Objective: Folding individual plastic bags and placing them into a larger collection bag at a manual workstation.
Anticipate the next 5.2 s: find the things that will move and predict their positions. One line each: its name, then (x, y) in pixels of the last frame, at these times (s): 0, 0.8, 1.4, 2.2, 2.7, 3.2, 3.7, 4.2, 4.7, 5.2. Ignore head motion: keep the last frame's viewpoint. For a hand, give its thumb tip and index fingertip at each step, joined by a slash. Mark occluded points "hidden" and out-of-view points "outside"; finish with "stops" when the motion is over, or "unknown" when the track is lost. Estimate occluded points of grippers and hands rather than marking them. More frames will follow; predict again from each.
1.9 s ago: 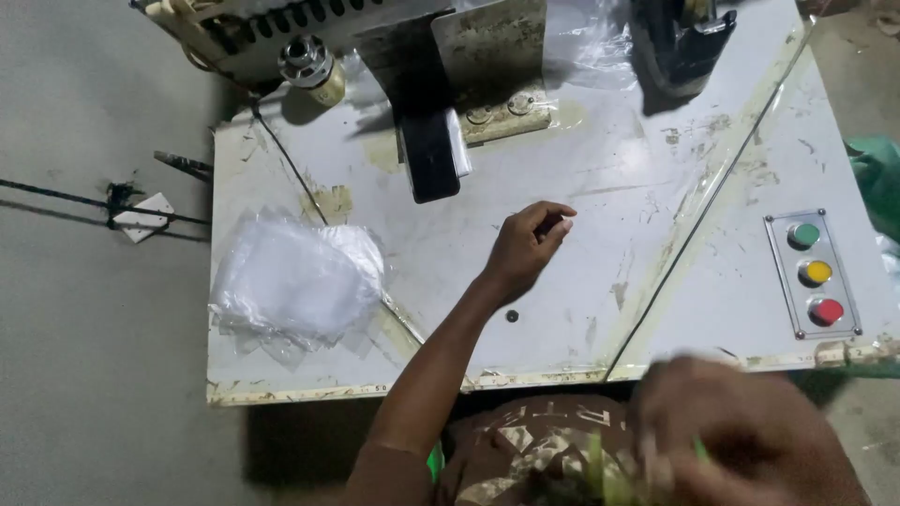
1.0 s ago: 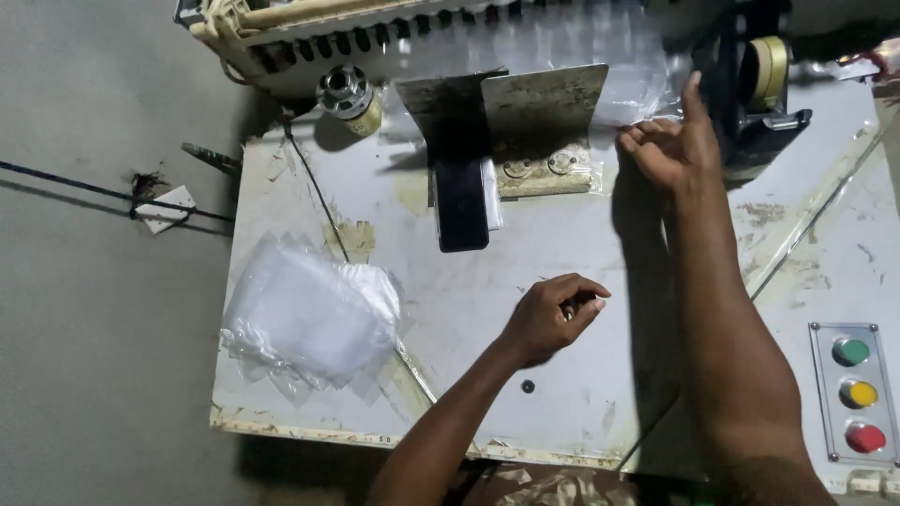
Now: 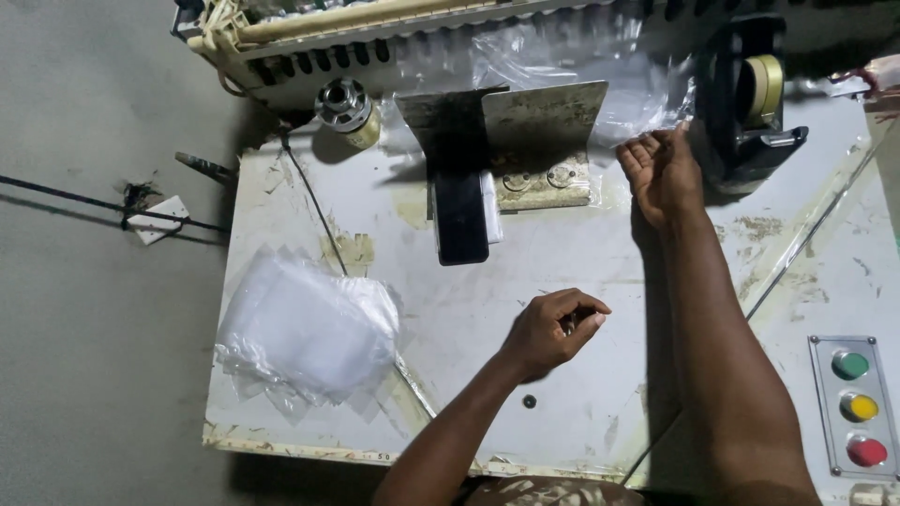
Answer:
bundle of clear plastic bags: hidden hidden (631, 121) (510, 437) (487, 421) (550, 400) (551, 317) (581, 327) (624, 290) (695, 298)
bundle of clear plastic bags: hidden hidden (703, 162) (634, 305) (632, 369) (708, 328) (700, 314) (715, 337) stops
left hand: (600, 318)/(606, 312) (603, 314)/(610, 313) (619, 322)/(608, 294) (539, 402)/(536, 400) (493, 389)/(488, 380) (527, 375)/(544, 372) (535, 284)/(532, 295) (571, 309)/(533, 278) (574, 322)/(555, 279) (499, 331)/(504, 333)
right hand: (687, 124)/(653, 132) (662, 57)/(605, 70) (695, 173)/(697, 167) (657, 379)/(605, 313) (602, 383)/(586, 376) (674, 321)/(682, 305) (730, 294)/(744, 302) (538, 342)/(557, 317) (610, 296)/(616, 272) (728, 307)/(721, 277)

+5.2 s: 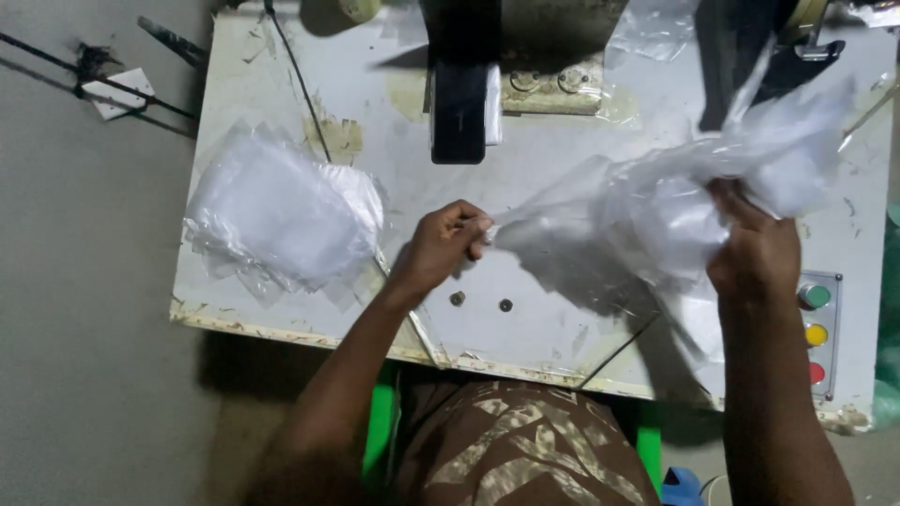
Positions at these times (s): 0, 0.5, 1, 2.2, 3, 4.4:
bundle of clear plastic bags: (682, 204) (597, 202) (543, 364) (531, 274) (514, 318) (526, 285)
single small clear plastic bag: hidden hidden hidden (440, 263) (473, 309) (526, 285)
left hand: (482, 220)/(487, 225) (548, 253)/(537, 227) (488, 383)/(499, 407) (461, 271)/(459, 222) (443, 280)/(451, 273) (514, 290)/(509, 239)
right hand: (709, 221)/(709, 192) (584, 261)/(591, 253) (595, 358)/(582, 315) (514, 291)/(520, 262) (540, 325)/(519, 287) (533, 288)/(525, 289)

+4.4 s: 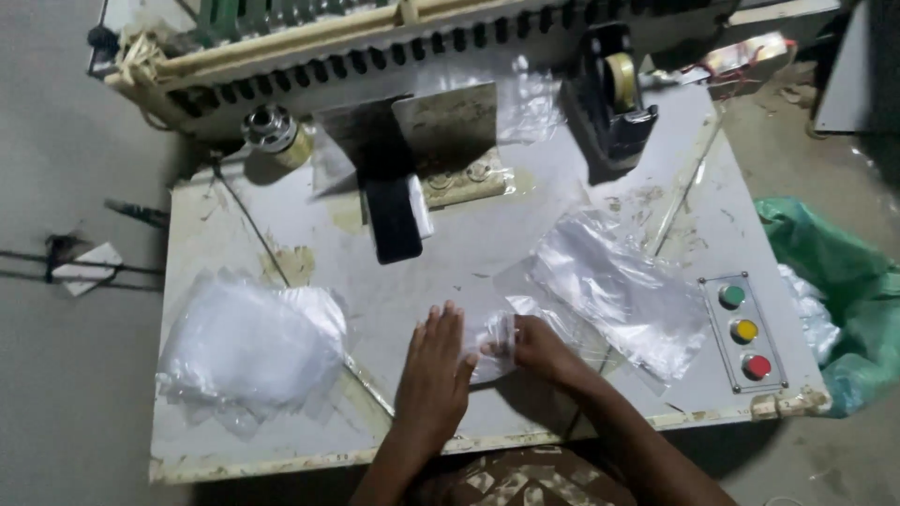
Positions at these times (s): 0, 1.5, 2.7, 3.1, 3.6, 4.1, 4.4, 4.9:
bundle of clear plastic bags: (485, 349) (497, 414) (482, 337) (496, 335) (539, 384) (506, 365) stops
bundle of clear plastic bags: (619, 295) (619, 295) (619, 295) (619, 295) (619, 295) (613, 292) (604, 298) (558, 491)
single small clear plastic bag: (485, 349) (482, 396) (472, 344) (481, 329) (550, 348) (505, 338) stops
left hand: (473, 356)/(457, 311) (483, 385)/(479, 385) (470, 373)/(492, 348) (493, 363)/(506, 344) (522, 358)/(532, 350) (575, 344)/(549, 312) (606, 346)/(568, 306) (497, 434)/(514, 414)
right hand: (494, 350)/(489, 353) (496, 389)/(492, 385) (637, 83)/(634, 112) (631, 168)/(628, 176) (540, 356)/(570, 335) (591, 263)/(627, 235) (599, 306)/(610, 273) (581, 430)/(546, 416)

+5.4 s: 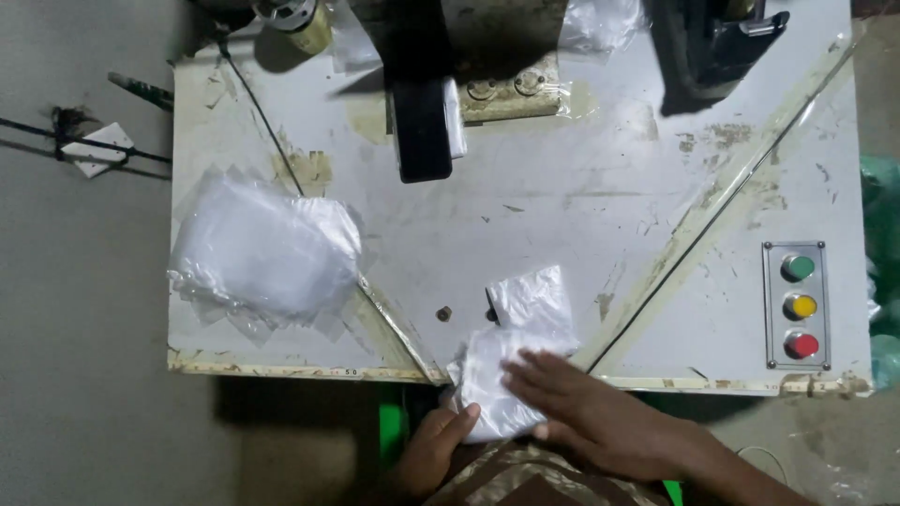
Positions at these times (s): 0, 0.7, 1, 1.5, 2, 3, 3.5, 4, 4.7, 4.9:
bundle of clear plastic bags: (503, 382) (553, 288) (482, 311) (604, 250) (566, 271) (511, 294) (533, 294) (529, 279) (525, 359) (524, 351)
single small clear plastic bag: hidden hidden hidden (304, 291) (485, 279) (519, 294) (532, 295) (528, 279) (525, 358) (524, 351)
left hand: (472, 411)/(478, 435) (469, 319)/(437, 274) (433, 319)/(425, 276) (301, 282)/(314, 277) (465, 308)/(480, 296) (529, 339)/(532, 304) (513, 308)/(494, 251) (499, 296)/(488, 253) (513, 336)/(510, 320) (516, 330)/(521, 295)
right hand: (537, 426)/(501, 377) (548, 311)/(542, 311) (483, 346)/(484, 279) (581, 265)/(588, 254) (561, 308)/(558, 260) (562, 285)/(554, 267) (566, 276)/(568, 234) (529, 294)/(543, 241) (544, 345)/(523, 327) (539, 330)/(529, 311)

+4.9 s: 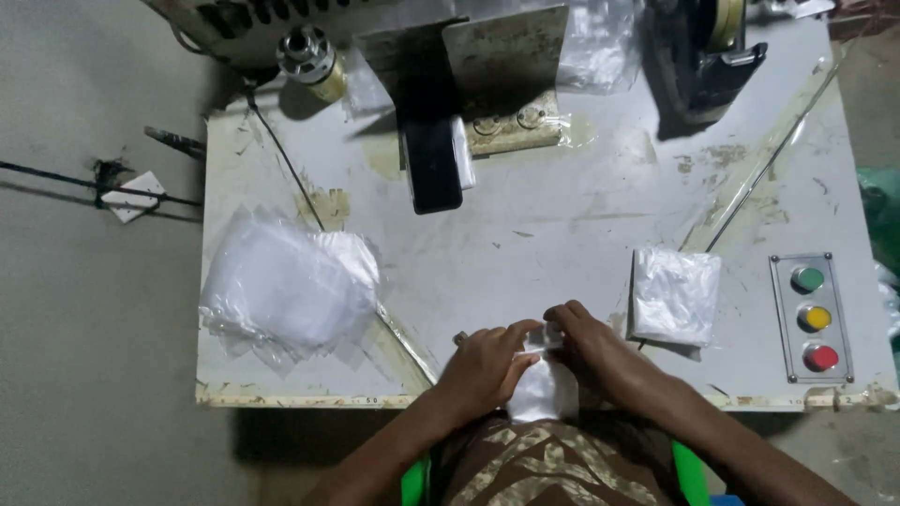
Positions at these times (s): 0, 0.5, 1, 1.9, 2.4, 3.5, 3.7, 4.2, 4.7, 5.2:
bundle of clear plastic bags: (675, 295) (675, 295) (675, 295) (675, 295) (663, 316) hidden hidden hidden hidden hidden
bundle of clear plastic bags: (543, 377) (520, 246) (535, 291) (623, 311) (670, 305) hidden hidden hidden hidden hidden
single small clear plastic bag: (675, 295) (675, 295) (675, 295) (675, 295) (663, 316) hidden hidden hidden hidden hidden
single small clear plastic bag: (543, 377) (520, 246) (535, 291) (623, 311) (670, 305) hidden hidden hidden hidden hidden
left hand: (533, 356)/(536, 321) (495, 283)/(524, 259) (532, 322)/(545, 303) (589, 280)/(602, 268) (458, 115)/(461, 118) (652, 447)/(665, 438) (651, 406)/(671, 388) (562, 219)/(566, 217) (556, 223)/(563, 222) (545, 224)/(556, 220)
right hand: (556, 356)/(545, 336) (758, 28)/(781, 15) (754, 30)/(734, 66) (635, 316)/(641, 304) (676, 311)/(714, 304) outside (695, 225)/(692, 208) (593, 210)/(586, 199) (587, 211)/(578, 203) (582, 204)/(576, 193)

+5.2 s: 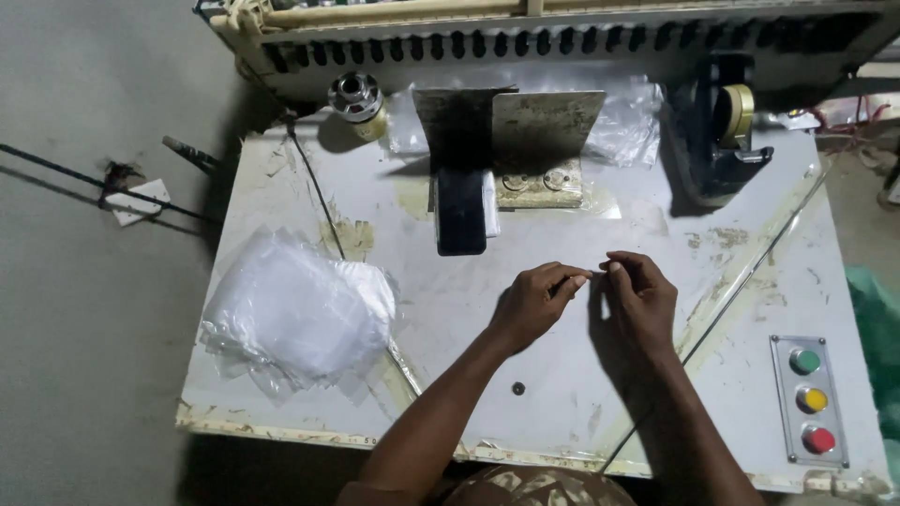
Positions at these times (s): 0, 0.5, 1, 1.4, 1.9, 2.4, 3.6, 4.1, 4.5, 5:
bundle of clear plastic bags: hidden hidden hidden hidden hidden (672, 163) (482, 376) (558, 328) (597, 350) (617, 356)
bundle of clear plastic bags: hidden hidden hidden hidden hidden (771, 261) (668, 373) (721, 363) stops
left hand: (580, 274)/(588, 272) (568, 267)/(570, 248) (574, 267)/(573, 249) (565, 267)/(562, 255) (580, 273)/(579, 259) (713, 238)/(705, 255) (465, 355)/(465, 359) (545, 317)/(547, 330) (572, 337)/(514, 292) (582, 397)/(565, 365)
right hand: (611, 261)/(607, 250) outside outside/(535, 1) (627, 47)/(623, 44) (605, 100)/(607, 107) (719, 297)/(719, 289) (647, 361)/(638, 331) (697, 322)/(717, 272) (587, 366)/(600, 355) (617, 404)/(613, 395)

